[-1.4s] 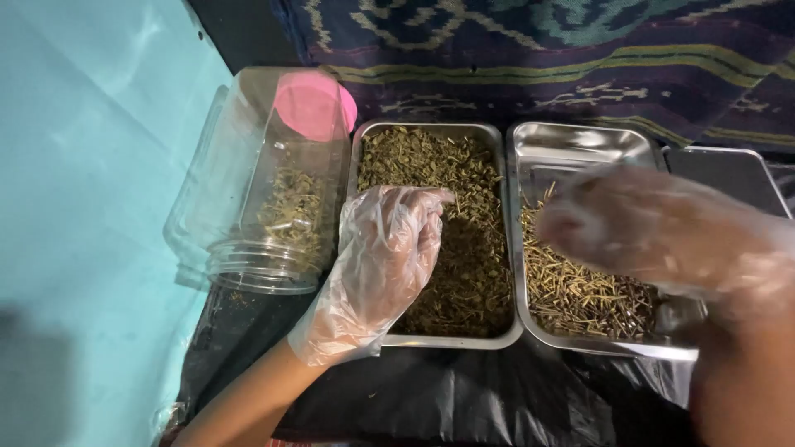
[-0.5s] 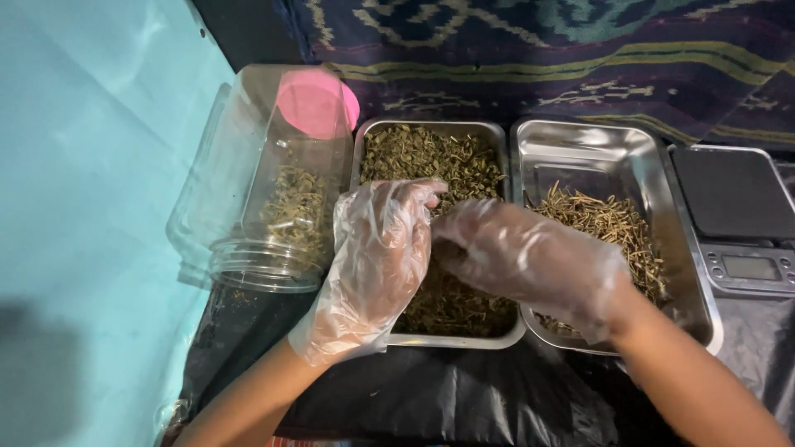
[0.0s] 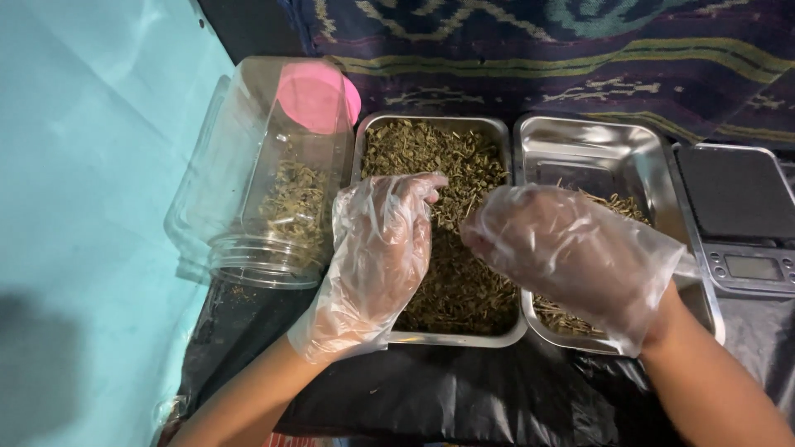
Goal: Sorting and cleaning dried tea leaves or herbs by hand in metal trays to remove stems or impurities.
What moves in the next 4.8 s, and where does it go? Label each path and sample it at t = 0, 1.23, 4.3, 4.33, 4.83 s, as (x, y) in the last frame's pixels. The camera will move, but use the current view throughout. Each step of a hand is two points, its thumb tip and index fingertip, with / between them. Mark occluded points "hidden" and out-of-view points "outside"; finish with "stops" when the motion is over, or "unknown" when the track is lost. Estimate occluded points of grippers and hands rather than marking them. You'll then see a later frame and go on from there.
left hand: (409, 213)/(445, 183) (414, 207)/(447, 183) (430, 220)/(435, 187) (427, 222)/(440, 187) (424, 206)/(452, 183)
right hand: (534, 194)/(501, 191) (647, 151)/(517, 180) (461, 263)/(463, 248) (478, 294)/(458, 241) (478, 207)/(457, 219)

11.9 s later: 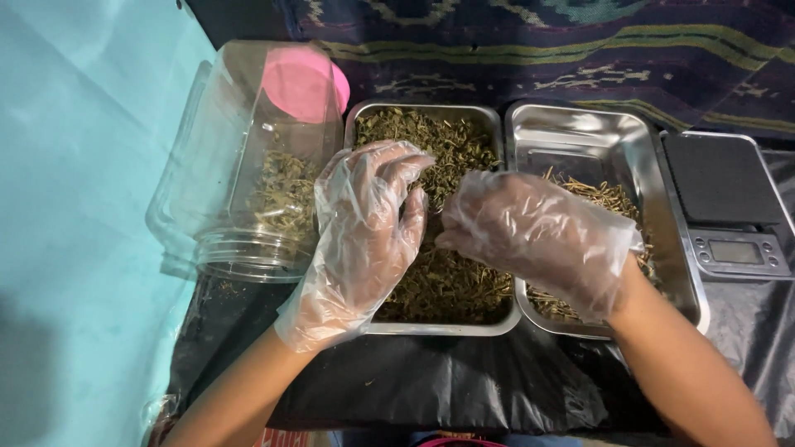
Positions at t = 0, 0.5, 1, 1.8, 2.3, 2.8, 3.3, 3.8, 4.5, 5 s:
left hand: (413, 187)/(428, 159) (415, 184)/(432, 155) (411, 184)/(429, 155) (409, 182)/(428, 152) (412, 180)/(431, 156) (412, 181)/(431, 156) (413, 183)/(430, 156) (413, 185)/(431, 158) (412, 185)/(432, 159) (441, 208)/(449, 197)
right hand: (513, 186)/(518, 181) (452, 237)/(464, 231) (591, 117)/(465, 176) (464, 196)/(453, 190) (580, 255)/(555, 218) (534, 218)/(532, 187) (509, 231)/(464, 174) (432, 235)/(445, 235) (562, 337)/(478, 256) (635, 118)/(513, 160)

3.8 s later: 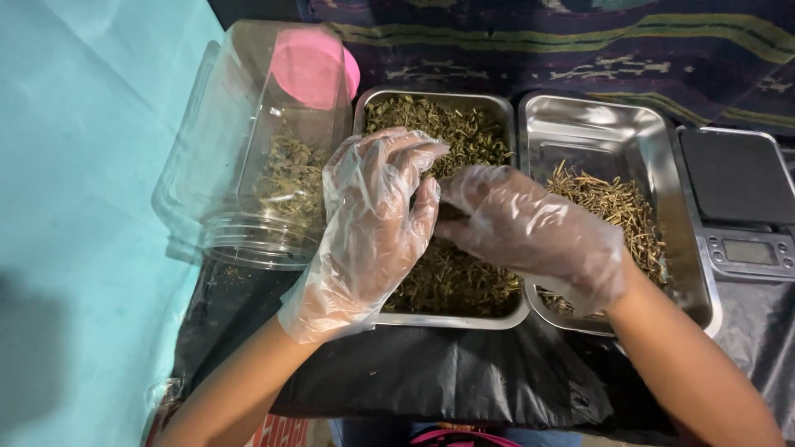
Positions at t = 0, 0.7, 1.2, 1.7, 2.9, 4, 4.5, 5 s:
left hand: (424, 176)/(443, 148) (422, 177)/(444, 150) (451, 200)/(460, 189) (459, 216)/(476, 196) (458, 200)/(455, 191) (438, 185)/(450, 164) (436, 177)/(448, 148) (433, 174)/(444, 147)
right hand: (440, 228)/(453, 229) (577, 333)/(491, 249) (655, 110)/(527, 151) (495, 221)/(484, 207) (727, 145)/(596, 138) (531, 209)/(514, 197) (479, 229)/(475, 206) (508, 173)/(444, 165)

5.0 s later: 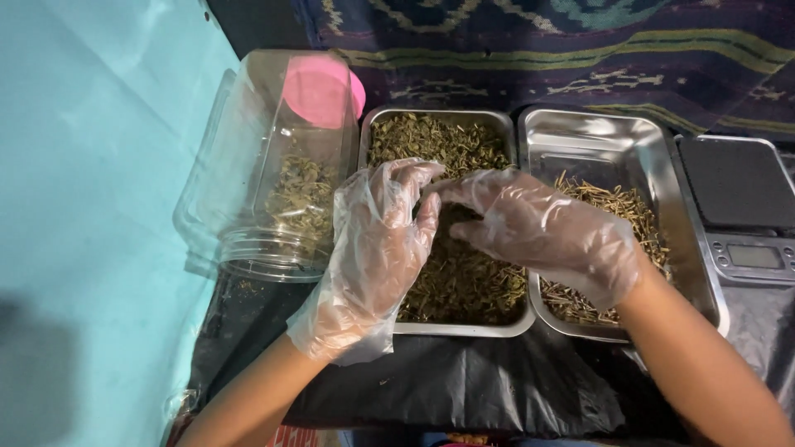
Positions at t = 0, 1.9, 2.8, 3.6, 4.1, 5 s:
left hand: (429, 192)/(439, 166) (477, 239)/(456, 213) (446, 222)/(460, 208) (418, 200)/(446, 167) (418, 202)/(438, 159) (408, 191)/(424, 165)
right hand: (504, 188)/(442, 182) (508, 193)/(502, 192) (645, 193)/(626, 186) (463, 265)/(446, 219) (458, 205)/(437, 177) (559, 239)/(469, 204)

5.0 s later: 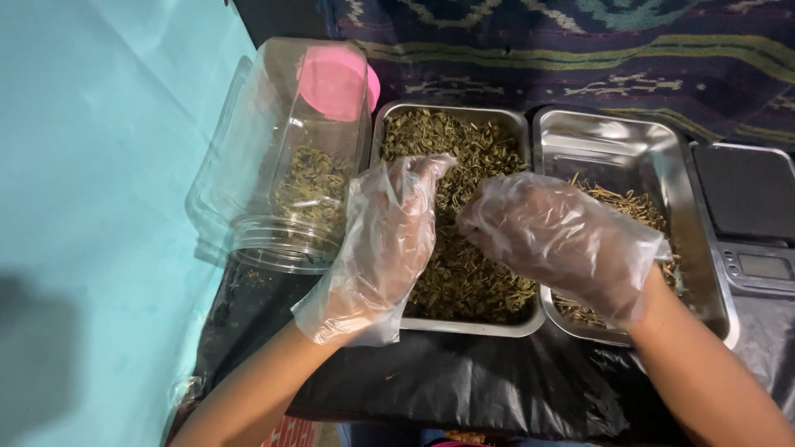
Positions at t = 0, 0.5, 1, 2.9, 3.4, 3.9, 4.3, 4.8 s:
small dried tea sprig: hidden hidden hidden hidden (495, 253) (497, 245) (508, 260) (518, 232)
left hand: (426, 185)/(445, 158) (429, 177)/(454, 158) (463, 205)/(475, 192) (466, 237)/(472, 233) (471, 241)/(472, 232) (477, 249)/(486, 236) (501, 267)/(500, 254) (443, 297)/(441, 285)
right hand: (582, 236)/(491, 198) (475, 208)/(480, 202) (537, 176)/(462, 194) (681, 177)/(632, 169) (556, 275)/(528, 244) (611, 256)/(546, 233) (549, 272)/(520, 253) (524, 234)/(523, 229)

